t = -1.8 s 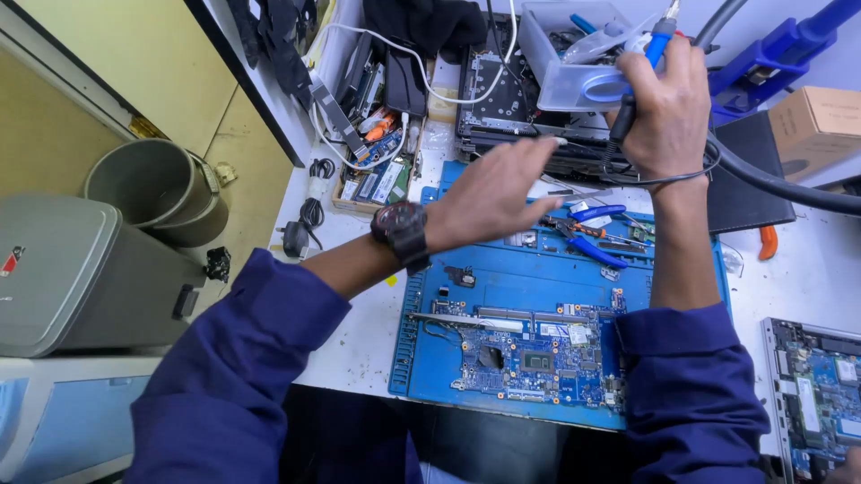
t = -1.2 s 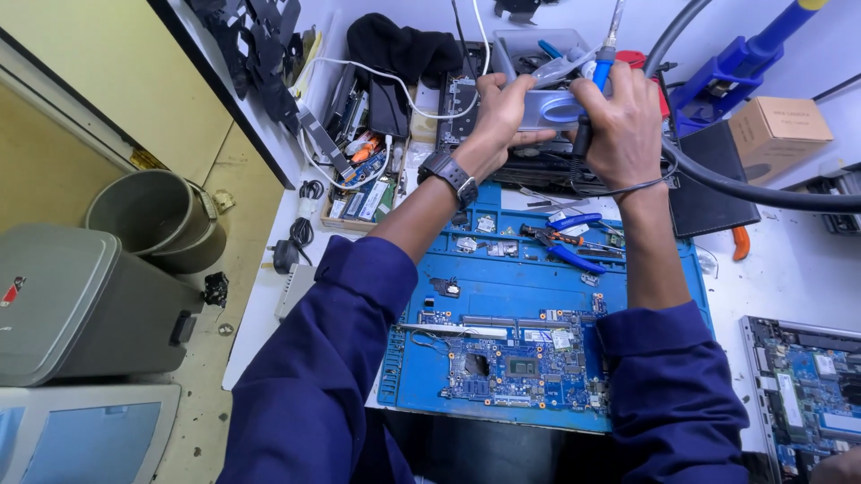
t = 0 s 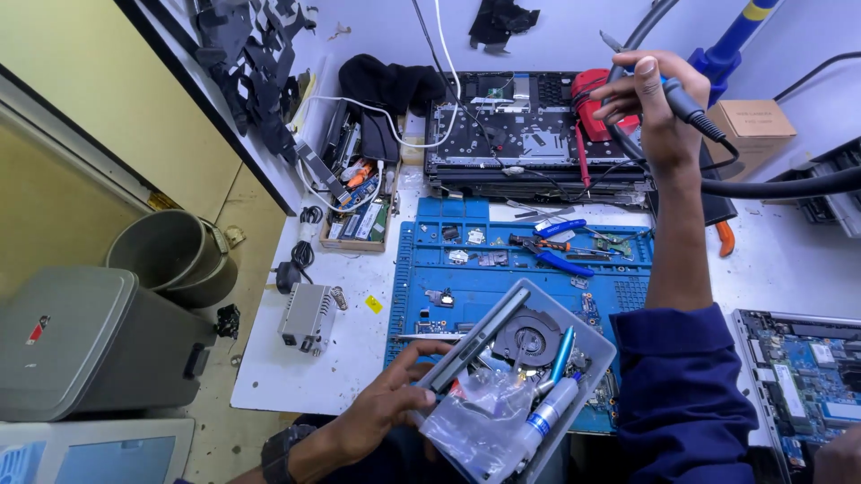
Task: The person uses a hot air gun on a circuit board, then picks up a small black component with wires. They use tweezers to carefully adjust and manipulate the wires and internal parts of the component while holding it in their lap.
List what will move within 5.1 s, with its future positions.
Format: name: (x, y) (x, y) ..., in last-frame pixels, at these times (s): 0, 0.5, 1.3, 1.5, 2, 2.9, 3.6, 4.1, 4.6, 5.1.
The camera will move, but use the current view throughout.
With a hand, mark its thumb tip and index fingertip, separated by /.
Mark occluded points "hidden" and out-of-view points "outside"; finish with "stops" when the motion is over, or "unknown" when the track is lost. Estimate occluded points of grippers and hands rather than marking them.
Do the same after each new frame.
blue and black soldering iron: (666, 91) (647, 99) (551, 135) (542, 145) stops
black cloth: (390, 83) (390, 83) (390, 83) (390, 83) (346, 74) (376, 83) stops
left hand: (433, 392)/(453, 350) (446, 368)/(459, 348) (425, 235)/(428, 226) (419, 125)/(431, 114) (380, 58)/(403, 49) (451, 85)/(441, 71) (443, 90)/(450, 97) (448, 107)/(437, 89) (441, 96)/(437, 94) (449, 75)/(440, 89)
right hand: (644, 61)/(614, 62) (612, 71)/(596, 76) (524, 127)/(526, 134) (519, 141)/(526, 146) (520, 143)/(533, 154) stops

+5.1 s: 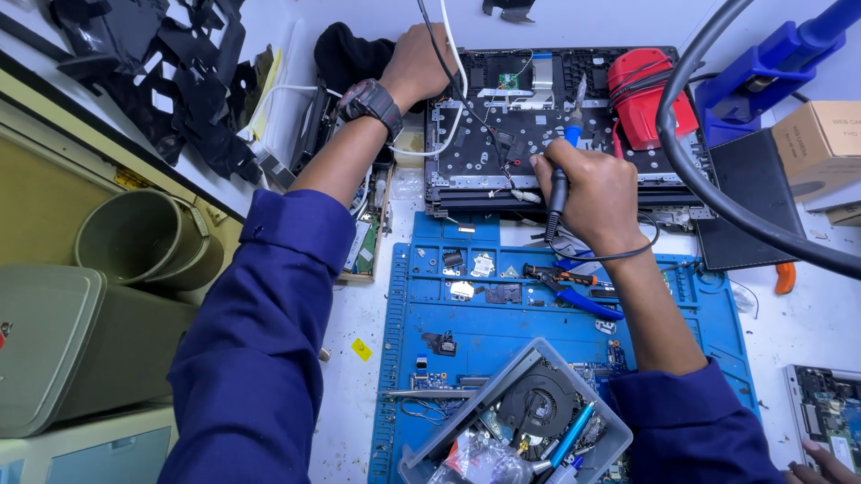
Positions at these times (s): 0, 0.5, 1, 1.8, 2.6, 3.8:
blue and black soldering iron: (565, 159) (563, 156) (562, 158) (560, 154) (554, 144) (589, 217)
black speaker module with wires and white connector: hidden hidden hidden hidden (363, 142) outside
left hand: (450, 45)/(438, 64) (446, 58)/(447, 62) (466, 38)/(460, 40) (515, 97)/(492, 85) (337, 88)/(337, 89) outside
right hand: (538, 157)/(555, 172) (537, 156)/(554, 171) (538, 157)/(555, 172) (537, 157)/(556, 173) (541, 159)/(549, 164) (505, 277)/(495, 220)

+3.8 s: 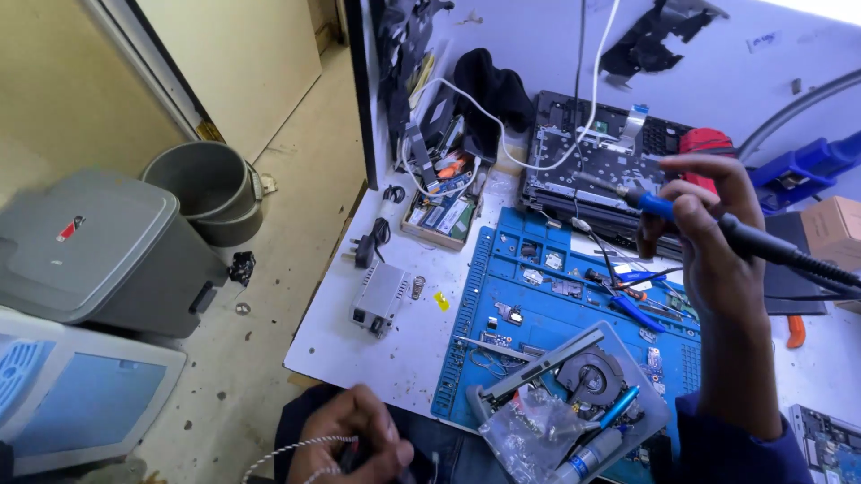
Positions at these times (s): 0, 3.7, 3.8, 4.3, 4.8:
blue and black soldering iron: (686, 215) (423, 247) stops
clear plastic parts bin: (568, 407) (615, 168) (615, 170) hidden hidden
black speaker module with wires and white connector: (370, 460) hidden (387, 481) (505, 444) (491, 420)
right hand: (677, 201)/(667, 170) (661, 166)/(667, 171) (663, 173)/(672, 160) (644, 444)/(641, 376) (489, 448)/(495, 414)

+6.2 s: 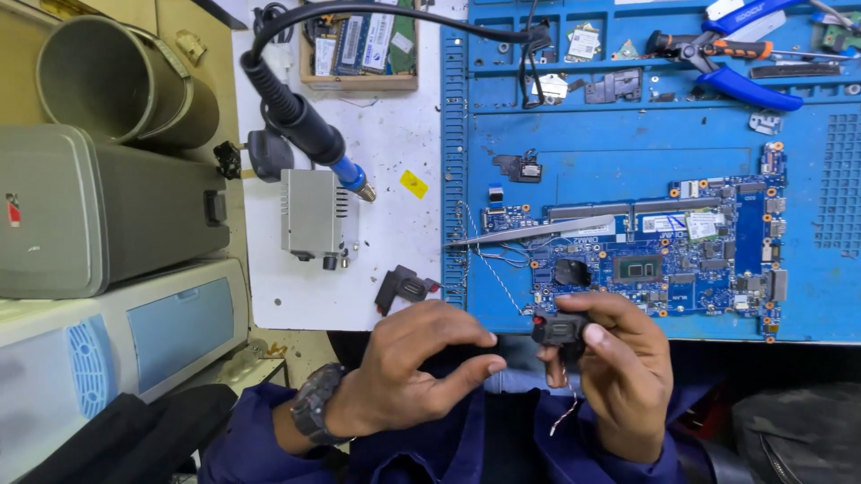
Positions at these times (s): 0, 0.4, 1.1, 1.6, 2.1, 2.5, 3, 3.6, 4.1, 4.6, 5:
black speaker module with wires and white connector: (562, 332) (524, 333) (510, 425) outside outside outside outside outside outside outside outside
left hand: (503, 365)/(490, 340) (504, 349)/(507, 327) (490, 441)/(495, 435) outside outside outside outside outside outside outside outside
right hand: (592, 330)/(563, 303) (547, 329)/(540, 310) (551, 425)/(540, 387) outside/(513, 475) outside outside outside outside outside outside outside

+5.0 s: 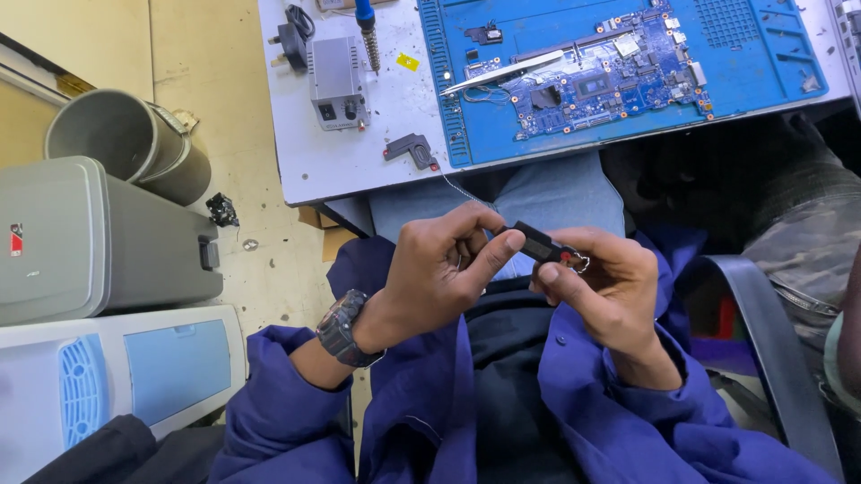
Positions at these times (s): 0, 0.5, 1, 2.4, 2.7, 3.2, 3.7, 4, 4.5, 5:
black speaker module with wires and white connector: (540, 245) (540, 251) (521, 231) (530, 252) (556, 279) (546, 261) (553, 254) (549, 245) (551, 262) (519, 274)
left hand: (515, 234)/(505, 239) (519, 243)/(506, 261) (499, 222)/(505, 234) (518, 256)/(530, 243) (546, 282)/(543, 268) (539, 264)/(541, 236) (529, 244)/(526, 246) (526, 249)/(531, 233) (535, 253)/(532, 231) (524, 244)/(531, 201)
right hand: (538, 265)/(536, 238) (554, 255)/(530, 247) (561, 239)/(584, 211) (570, 214)/(568, 190) (585, 222)/(606, 168) (526, 291)/(544, 251) (559, 261)/(551, 240) (542, 244)/(522, 222) (552, 246)/(530, 245) (530, 282)/(517, 263)

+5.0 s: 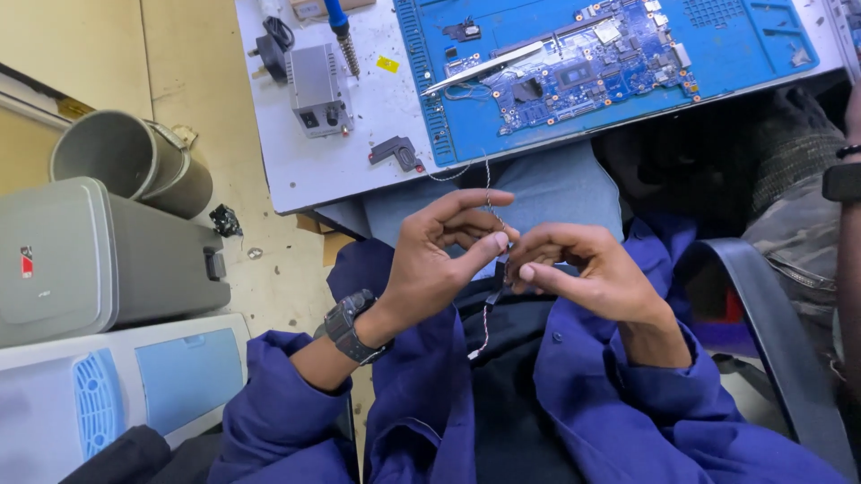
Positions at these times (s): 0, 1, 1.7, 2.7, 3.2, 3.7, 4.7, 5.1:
black speaker module with wires and white connector: (506, 266) (502, 274) (534, 253) (548, 258) (546, 255) (542, 247) (592, 244) (592, 249)
left hand: (507, 236)/(512, 193) (491, 223)/(488, 209) (497, 227)/(503, 211) (515, 254)/(503, 212) (504, 241)/(512, 233) (509, 233)/(517, 224) (340, 167)/(345, 168) (357, 153)/(361, 150)
right hand: (519, 274)/(504, 256) (494, 293)/(507, 247) (540, 267)/(524, 221) (548, 251)/(536, 231) (532, 252)/(534, 229) (524, 245)/(522, 226) (588, 238)/(573, 219) (595, 238)/(575, 214)

